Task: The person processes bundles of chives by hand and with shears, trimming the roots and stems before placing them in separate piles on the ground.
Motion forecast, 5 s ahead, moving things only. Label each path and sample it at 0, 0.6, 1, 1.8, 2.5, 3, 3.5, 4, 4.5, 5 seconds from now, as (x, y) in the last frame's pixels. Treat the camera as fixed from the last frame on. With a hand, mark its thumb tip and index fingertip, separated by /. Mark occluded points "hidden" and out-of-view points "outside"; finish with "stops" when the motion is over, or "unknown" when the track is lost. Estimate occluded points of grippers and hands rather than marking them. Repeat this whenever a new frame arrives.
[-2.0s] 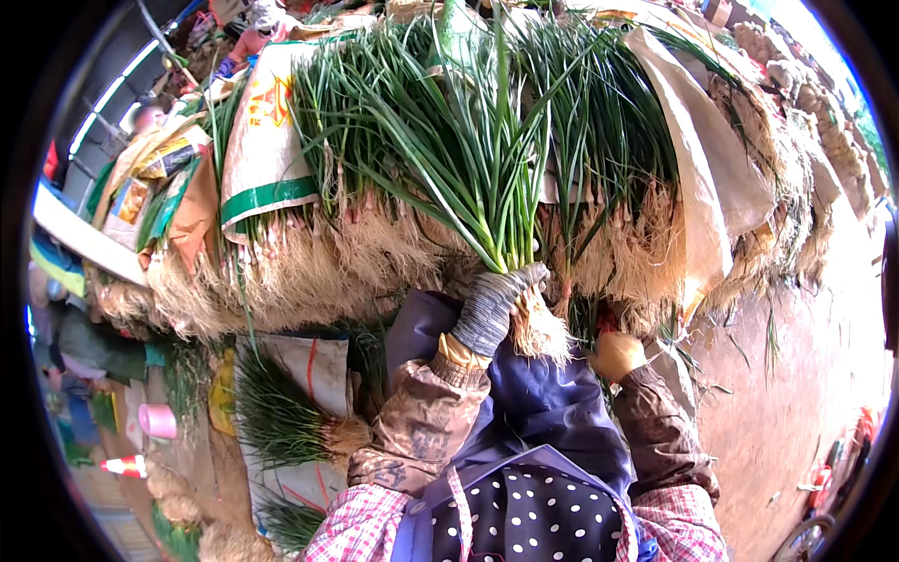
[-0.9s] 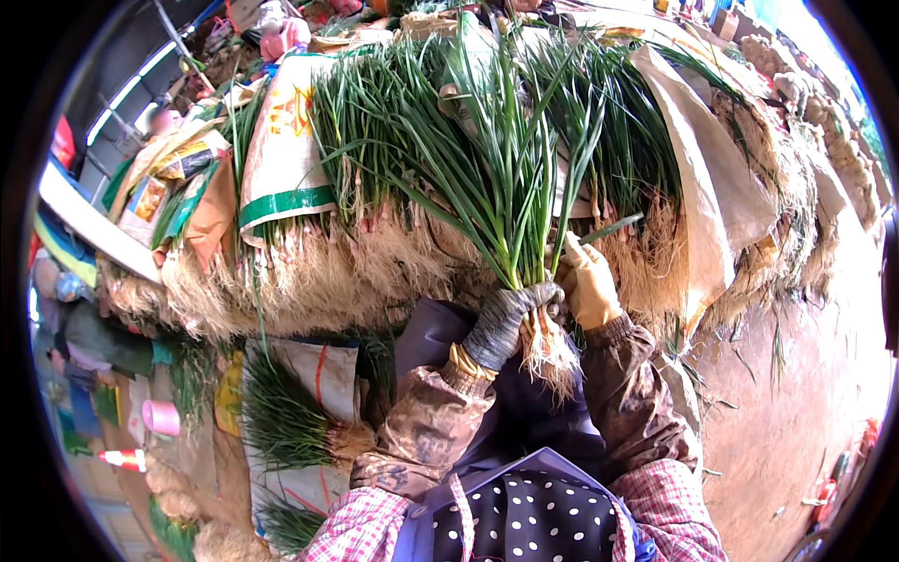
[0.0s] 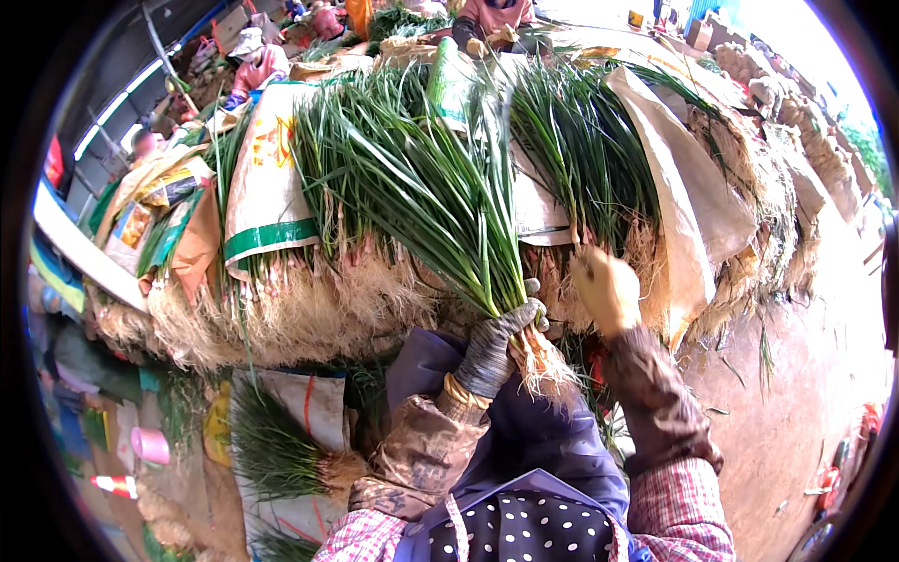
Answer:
bunch of green chives with roots: (471, 253) (486, 255) (483, 259) (484, 255) (481, 255) (492, 256) (479, 257) (496, 262) (495, 263) (489, 263)
left hand: (531, 310)/(533, 287) (538, 310)/(543, 301) (534, 319)/(538, 302) (537, 308)/(539, 303) (538, 309)/(536, 282) (541, 318)/(545, 311) (533, 307)/(540, 279) (546, 320)/(547, 299) (544, 320)/(548, 309) (538, 321)/(539, 313)
right hand: (571, 271)/(581, 276) (562, 275)/(559, 274) (546, 285)/(549, 285) (562, 278)/(562, 278) (550, 217)/(573, 215) (546, 283)/(552, 287) (577, 314)/(591, 306) (557, 280)/(563, 273) (565, 259)/(554, 260) (604, 265)/(600, 260)

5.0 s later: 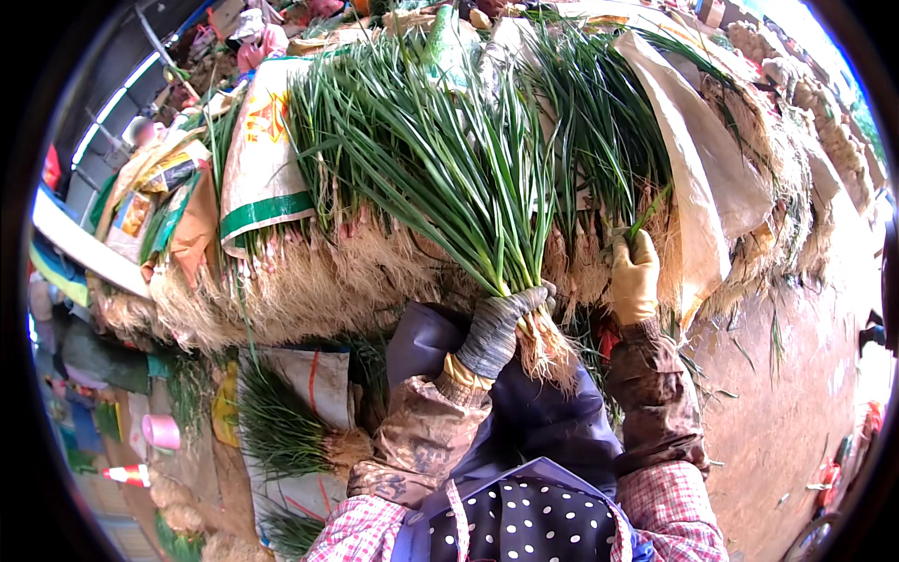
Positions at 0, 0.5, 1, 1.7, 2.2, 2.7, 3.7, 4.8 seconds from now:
bunch of green chives with roots: (492, 232) (495, 230) (507, 236) (503, 237) (439, 238) (446, 233) (485, 241) (494, 243)
left hand: (543, 294)/(545, 285) (544, 296)/(546, 271) (546, 305)/(547, 300) (547, 302)/(555, 290) (502, 307)/(497, 281) (508, 288)/(521, 235) (549, 297)/(552, 283) (541, 304)/(552, 275)
right hand: (614, 236)/(610, 230) (567, 248)/(583, 244) (567, 263)/(563, 269) (559, 246)/(546, 237) (592, 290)/(589, 291) (622, 254)/(634, 250) (566, 243)/(547, 240) (568, 266)/(573, 265)

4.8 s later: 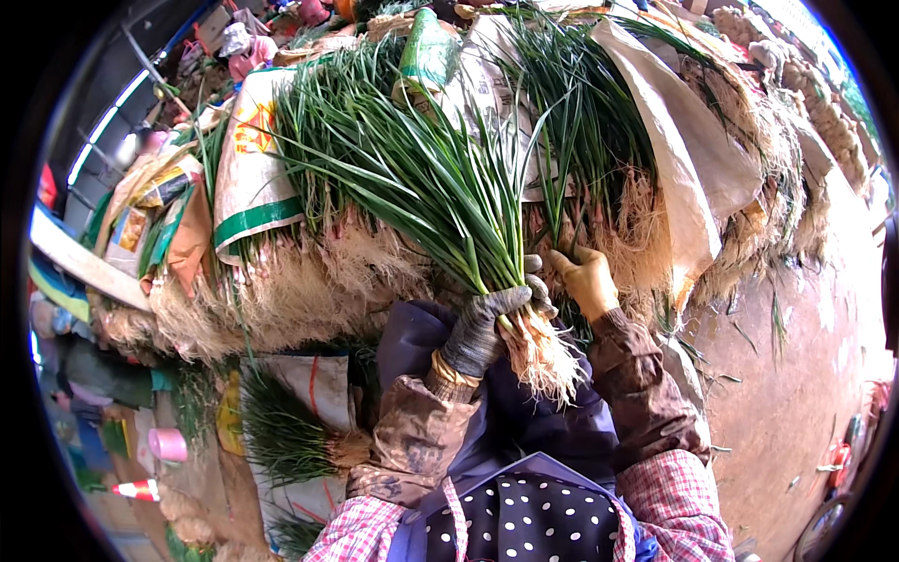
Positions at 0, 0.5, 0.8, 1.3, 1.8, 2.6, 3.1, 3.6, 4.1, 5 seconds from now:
bunch of green chives with roots: (475, 236) (487, 234) (479, 236) (491, 235) (504, 234) (501, 233) (499, 235) (500, 236) (515, 249) (516, 250)
left hand: (525, 293)/(535, 265) (530, 295)/(532, 292) (529, 299)/(541, 276) (550, 296)/(555, 275) (555, 295)/(564, 287) (550, 295)/(553, 284) (546, 294)/(550, 270) (543, 292)/(550, 292) (551, 307)/(567, 305) (549, 315)/(559, 298)
right hand: (554, 257)/(560, 256) (541, 269)/(540, 271) (568, 300)/(569, 301) (600, 256)/(610, 261) (564, 246)/(558, 248) (558, 266)/(559, 260) (608, 381)/(624, 378) (553, 253)/(552, 252) (589, 256)/(582, 263) (579, 327)/(578, 322)

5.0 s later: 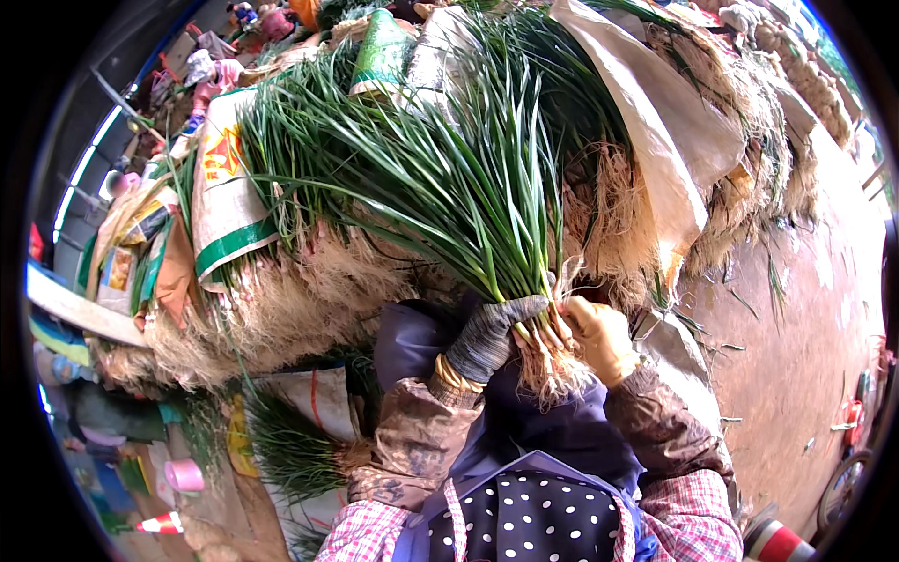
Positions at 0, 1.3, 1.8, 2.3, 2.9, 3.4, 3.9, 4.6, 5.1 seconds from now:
bunch of green chives with roots: (494, 242) (482, 238) (465, 250) (444, 241) (457, 237) (440, 240) (443, 234) (461, 235) (453, 229)
left hand: (535, 306)/(545, 286) (528, 300)/(544, 284) (500, 325)/(520, 295) (471, 308)/(513, 280) (505, 295)/(527, 299) (488, 297)/(518, 258) (508, 287)/(523, 269) (515, 296)/(532, 277) (517, 288)/(522, 257)
right hand: (569, 314)/(567, 309) (549, 240)/(546, 240) (570, 279)/(572, 277) (523, 241)/(511, 226) (546, 235)/(544, 235) (557, 297)/(563, 293) (547, 166)/(558, 169) (560, 265)/(553, 269) (566, 215)/(575, 217)

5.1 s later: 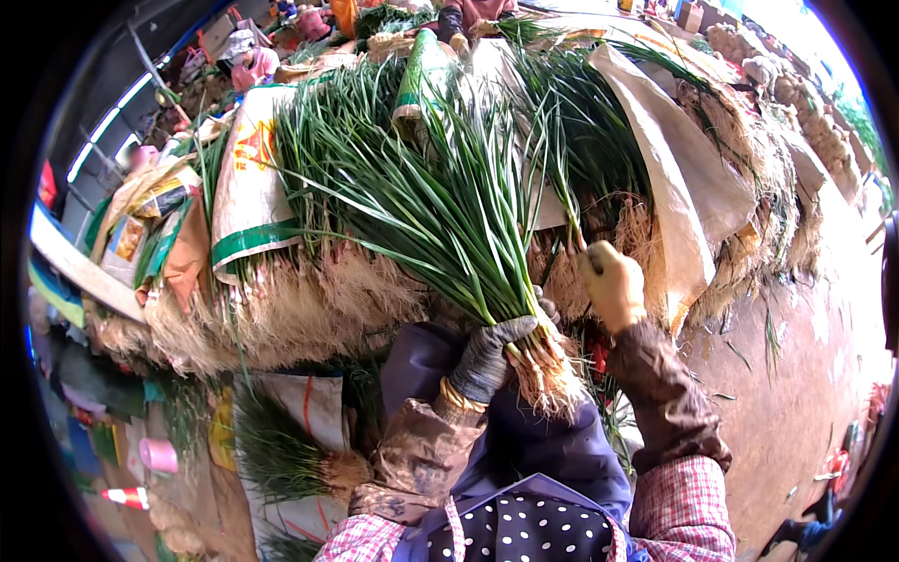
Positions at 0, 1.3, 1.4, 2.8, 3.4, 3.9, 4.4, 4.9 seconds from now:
bunch of green chives with roots: (480, 260) (489, 268) (492, 266) (487, 278) (490, 281) (452, 290) (295, 433) (223, 501)
left hand: (536, 323)/(542, 294) (530, 324)/(536, 281) (530, 324)/(537, 283) (526, 322)/(540, 308) (530, 326)/(548, 293) (502, 304)/(525, 275) (351, 385)/(360, 358) (290, 452)/(297, 438)
right hand: (584, 258)/(592, 261) (580, 266)/(589, 265) (578, 261)/(586, 260) (574, 278)/(566, 280) (594, 309)/(594, 319) (570, 349)/(606, 309) (353, 330)/(351, 301) (442, 407)/(447, 407)

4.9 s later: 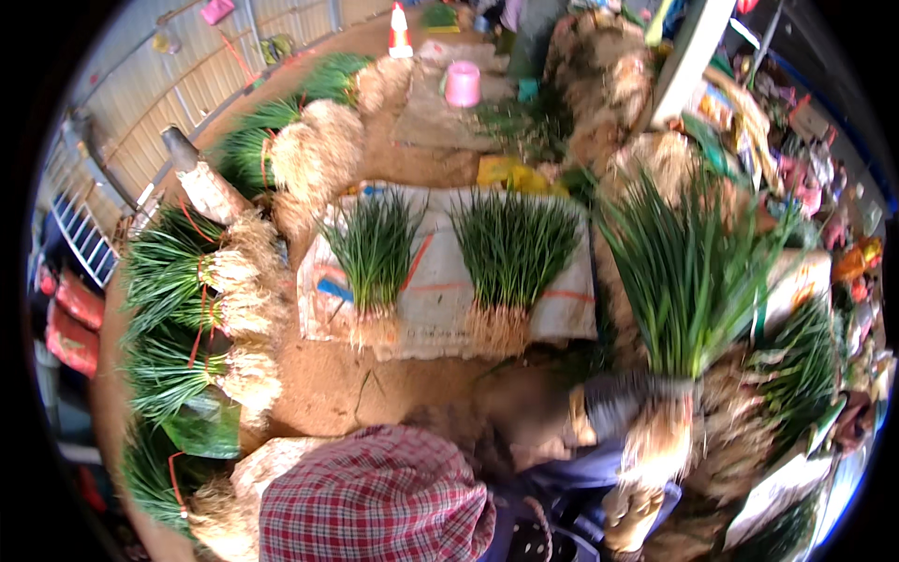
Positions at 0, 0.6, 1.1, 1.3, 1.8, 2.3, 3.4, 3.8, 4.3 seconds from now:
bunch of green chives with roots: (677, 323) (338, 230) (522, 236) (519, 265) stops
left hand: (667, 377)/(669, 378) (385, 247)/(390, 261) (515, 286)/(517, 288) (510, 311)/(513, 312) (516, 320)/(480, 289) (533, 334)/(541, 318) (663, 418)/(677, 408) (676, 559)/(691, 561) outside
right hand: (651, 485)/(642, 484) (661, 560)/(669, 554) (660, 547)/(665, 544) (660, 544)/(664, 541) (652, 541)/(654, 539) (648, 534)/(649, 532) outside outside outside

